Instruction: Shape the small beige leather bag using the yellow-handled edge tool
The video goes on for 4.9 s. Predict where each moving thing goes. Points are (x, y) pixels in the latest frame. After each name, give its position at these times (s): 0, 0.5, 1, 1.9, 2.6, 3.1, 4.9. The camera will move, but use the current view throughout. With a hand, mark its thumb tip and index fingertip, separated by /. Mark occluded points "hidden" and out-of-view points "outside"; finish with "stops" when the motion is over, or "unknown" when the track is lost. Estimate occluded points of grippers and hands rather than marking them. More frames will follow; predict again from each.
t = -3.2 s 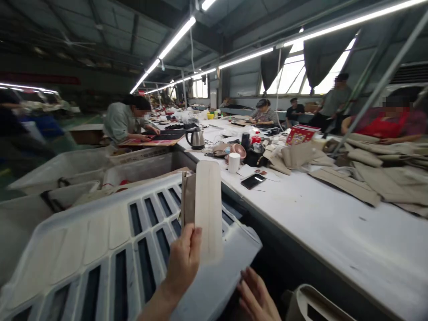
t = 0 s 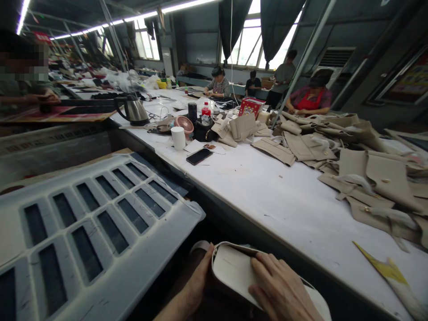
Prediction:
small beige leather bag: (257, 290) (268, 293) (274, 296) (269, 291) (271, 289) (274, 299) (268, 283)
beige base panel insert: (257, 281) (272, 286) (276, 289) (273, 284) (274, 280) (278, 291) (271, 281)
right hand: (254, 283)/(249, 271) (228, 280)/(221, 267) (229, 280)/(220, 263) (230, 283)/(222, 264) (233, 278)/(223, 258) (231, 285)/(224, 268) unknown

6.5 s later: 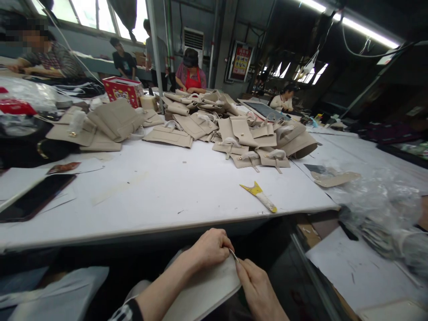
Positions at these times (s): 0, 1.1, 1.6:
small beige leather bag: (204, 290) (194, 297) (180, 307)
beige base panel insert: (204, 290) (194, 297) (180, 305)
left hand: (226, 251)/(236, 255) (222, 255)/(233, 251) (163, 266)/(171, 254)
right hand: (237, 262)/(236, 279) (226, 259)/(227, 278) (228, 259)/(223, 247)

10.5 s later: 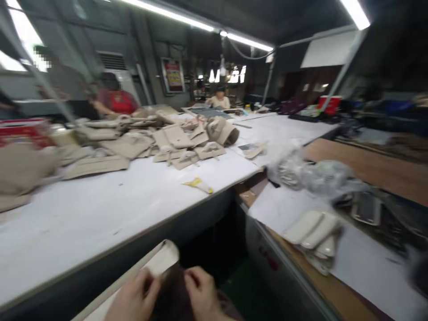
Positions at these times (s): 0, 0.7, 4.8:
small beige leather bag: (130, 285) outside (140, 274)
beige base panel insert: (134, 285) outside (143, 274)
left hand: (176, 265)/(171, 271) (142, 287)/(148, 284) (174, 228)/(169, 263)
right hand: (182, 276)/(179, 284) (164, 298)/(148, 286) (168, 228)/(172, 238)

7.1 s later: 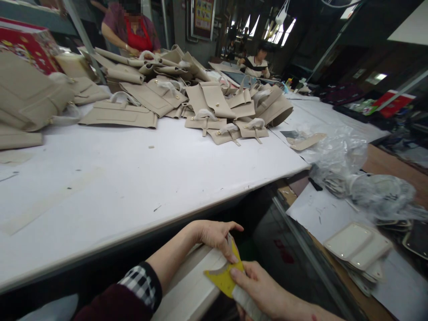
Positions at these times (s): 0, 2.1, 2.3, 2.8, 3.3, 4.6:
small beige leather bag: (191, 290) (197, 297) (196, 296) (196, 291) (197, 289) (192, 304)
beige base panel insert: (194, 292) (197, 297) (196, 296) (196, 291) (197, 289) (201, 303)
yellow edge tool: (234, 282) (222, 234) (254, 229) (238, 219) (232, 225) (238, 241)
left hand: (235, 273)/(244, 232) (218, 242)/(213, 260) (219, 242)/(212, 262) (217, 242)/(207, 219) (218, 241)/(218, 226) (220, 245)/(216, 251)
right hand: (228, 266)/(227, 286) (211, 237)/(214, 246) (239, 229)/(243, 241) (222, 212)/(234, 217) (212, 225)/(224, 221) (217, 231)/(226, 235)

